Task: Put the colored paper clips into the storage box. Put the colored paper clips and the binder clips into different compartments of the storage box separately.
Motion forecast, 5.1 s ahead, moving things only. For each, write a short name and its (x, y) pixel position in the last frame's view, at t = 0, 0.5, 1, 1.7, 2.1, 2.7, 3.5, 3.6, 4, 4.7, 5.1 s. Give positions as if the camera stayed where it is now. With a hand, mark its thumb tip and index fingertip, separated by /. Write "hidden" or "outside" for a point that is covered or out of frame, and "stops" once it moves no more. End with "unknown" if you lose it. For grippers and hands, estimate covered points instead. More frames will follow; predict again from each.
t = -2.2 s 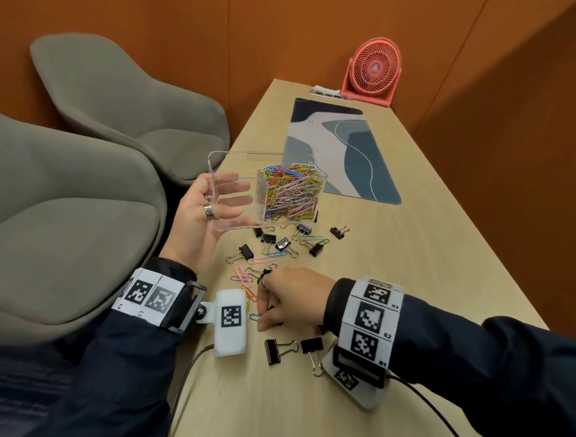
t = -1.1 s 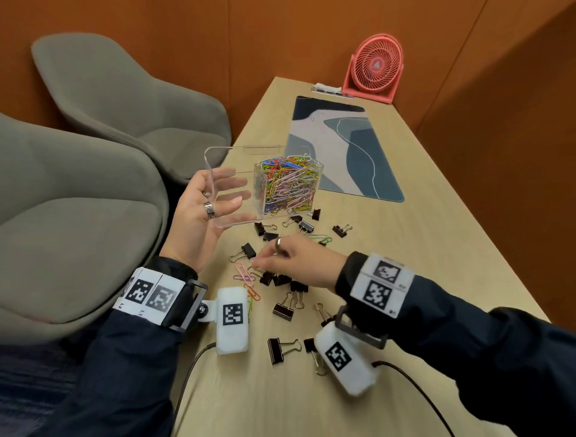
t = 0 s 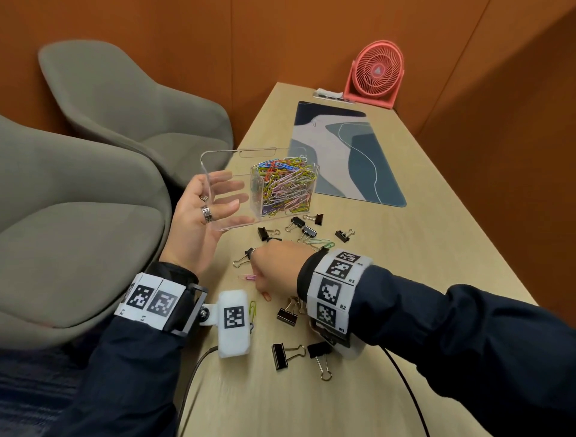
clear plastic storage box: (259, 187) (270, 194) (275, 200) (277, 201) (279, 201) (279, 201) (261, 192) (262, 193) (268, 194) (323, 225) (382, 257)
pink paper clips: (251, 278) (323, 151) hidden hidden hidden hidden hidden hidden hidden hidden hidden
left hand: (236, 205)/(232, 175) (243, 212)/(243, 180) (249, 220)/(250, 183) (253, 221)/(254, 186) (250, 221)/(254, 187) (251, 222)/(255, 188) (237, 210)/(236, 179) (237, 210)/(237, 179) (241, 214)/(243, 182) (284, 236)/(290, 201) (234, 278)/(260, 282)
right hand: (258, 274)/(259, 268) (326, 156)/(331, 162) (316, 148)/(313, 158) (304, 164)/(277, 173) (303, 169)/(277, 169) (293, 162)/(281, 161) (309, 294)/(310, 286) (312, 291)/(314, 291) (349, 220)/(342, 230) (362, 240)/(406, 215) (407, 276)/(445, 252)

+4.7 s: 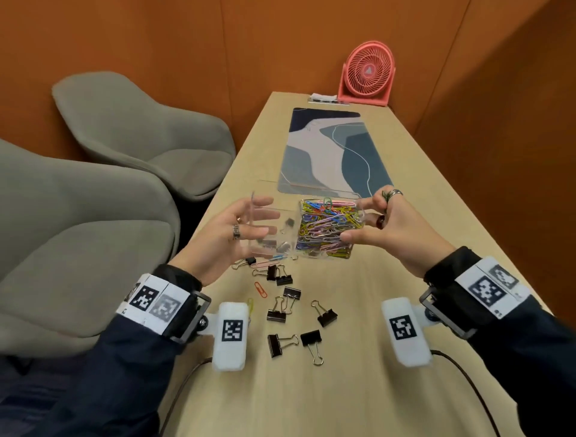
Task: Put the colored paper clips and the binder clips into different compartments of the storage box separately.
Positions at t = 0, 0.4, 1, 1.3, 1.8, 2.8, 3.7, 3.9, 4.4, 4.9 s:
clear plastic storage box: (306, 223) (368, 250) (371, 256) (371, 256) (372, 256) (371, 255) (382, 264) stops
left hand: (269, 236)/(275, 204) (231, 278)/(254, 280) (249, 330)/(252, 304) (249, 301)/(251, 297) (257, 302)/(257, 298) (309, 234)/(315, 230) (365, 236)/(378, 239) (360, 233)/(376, 238) (368, 246)/(380, 238) (365, 234)/(383, 231)
right hand: (340, 234)/(380, 208) (390, 265)/(424, 239) (393, 277)/(426, 255) (392, 277)/(426, 253) (392, 277)/(427, 254) (391, 276)/(426, 253) (399, 282)/(434, 256) (399, 282)/(434, 257) (437, 233)/(436, 255) (416, 233)/(407, 241)

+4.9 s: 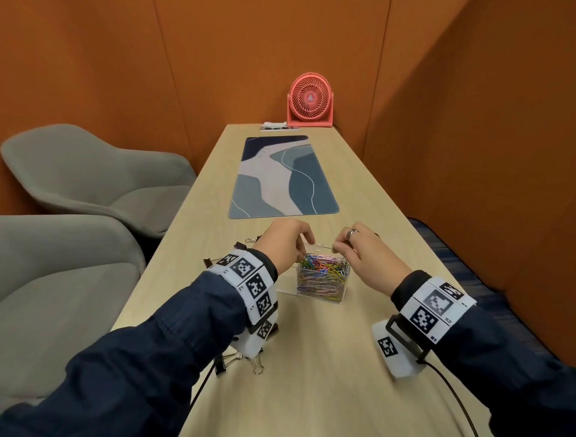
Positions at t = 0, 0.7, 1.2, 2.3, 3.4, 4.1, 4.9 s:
left hand: (294, 248)/(311, 243) (293, 247)/(309, 238) (303, 241)/(310, 232) (287, 279)/(296, 239) (210, 285)/(218, 279) (232, 282)/(231, 279) (207, 309)/(213, 308)
right hand: (334, 240)/(330, 248) (317, 252)/(312, 251) (316, 252)/(312, 255) (308, 260)/(299, 265) (307, 277)/(316, 246) stops

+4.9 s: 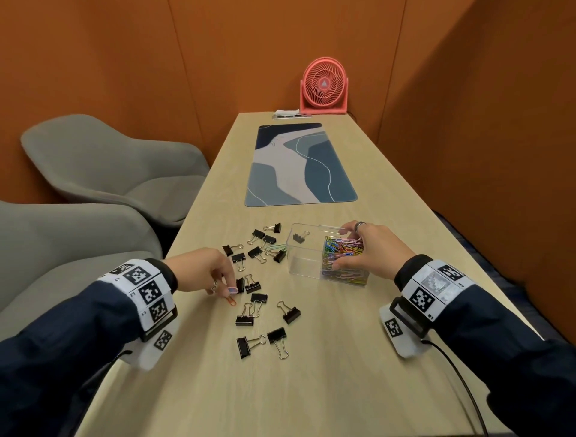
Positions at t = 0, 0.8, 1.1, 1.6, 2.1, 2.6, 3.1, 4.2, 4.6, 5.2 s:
clear plastic storage box: (328, 254) (328, 253) (328, 253) (330, 257) (333, 258) (335, 258) (334, 260) (332, 257) (352, 244) (351, 242)
orange paper clip: (230, 300) (232, 298) (241, 270) hidden hidden hidden hidden hidden hidden hidden
left hand: (229, 295)/(235, 294) (232, 299)/(230, 296) (241, 274)/(238, 271) (323, 238)/(327, 238) (323, 233)/(331, 241) (327, 231)/(341, 242) (329, 235)/(344, 235) (322, 234)/(327, 219) (273, 225)/(280, 227) (286, 252)/(284, 245)
right hand: (329, 264)/(337, 231) (329, 265)/(337, 231) (329, 264)/(337, 231) (329, 264)/(338, 230) (330, 262)/(336, 229) (330, 264)/(339, 241) (335, 268)/(347, 237) (334, 267)/(348, 238) (353, 254)/(373, 231) (354, 253)/(372, 230)

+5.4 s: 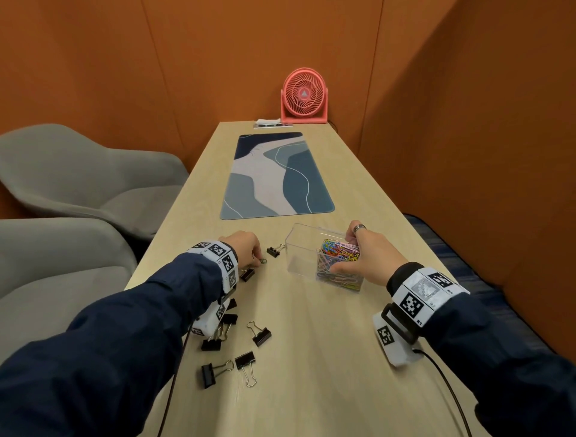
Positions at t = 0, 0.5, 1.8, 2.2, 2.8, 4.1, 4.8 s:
clear plastic storage box: (325, 257) (324, 257) (328, 264) (327, 264) (326, 262) (325, 262) (306, 225)
left hand: (261, 263)/(259, 260) (261, 253)/(259, 250) (322, 240)/(331, 245) (330, 245)/(327, 239) (324, 249)/(320, 244) (331, 237)/(326, 233) (284, 239)/(291, 203)
right hand: (327, 268)/(345, 244) (328, 269)/(346, 244) (327, 269)/(345, 242) (327, 270)/(346, 243) (326, 269)/(344, 243) (325, 269)/(345, 242) (314, 238)/(328, 211)

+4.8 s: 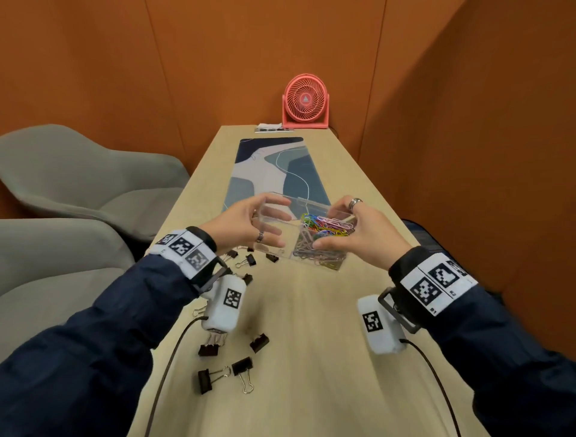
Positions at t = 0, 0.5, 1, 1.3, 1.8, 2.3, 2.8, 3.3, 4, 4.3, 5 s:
clear plastic storage box: (305, 232) (204, 216) (186, 223) (182, 227) (170, 221) (172, 220) (175, 224) (180, 228) (199, 242) (205, 247) (208, 257)
black binder clip: hidden (184, 295) (184, 295) (184, 295) (185, 294) (226, 300) stops
black binder clip: hidden (210, 305) (210, 305) (232, 296) hidden hidden hidden hidden hidden hidden hidden
black binder clip: hidden (226, 310) (226, 310) (246, 308) hidden hidden hidden hidden hidden hidden hidden
black binder clip: hidden (193, 271) (193, 271) (193, 271) (193, 271) (193, 269) (225, 280) stops
small black binder clip: hidden (229, 253) (229, 253) (229, 253) (229, 253) (229, 253) (233, 254) (244, 267) (270, 277) (271, 284) (277, 288)
small black binder clip: hidden (249, 247) (249, 247) (249, 247) (249, 247) (249, 247) hidden hidden (280, 281) hidden hidden
left hand: (283, 245)/(291, 209) (191, 235)/(184, 202) (174, 241)/(165, 209) (173, 245)/(162, 214) (163, 240)/(151, 211) (169, 238)/(153, 211) (171, 239)/(155, 214) (174, 246)/(160, 219) (192, 257)/(182, 231) (201, 261)/(188, 236) (204, 271)/(190, 249)
right hand: (313, 245)/(327, 217) (261, 256)/(258, 245) (250, 297)/(231, 280) (243, 325)/(229, 301) (193, 315)/(182, 296) (203, 281)/(193, 267) (238, 258)/(229, 249) (241, 272)/(237, 266) (265, 306)/(260, 281) (268, 309)/(262, 284) (275, 300)/(275, 281)

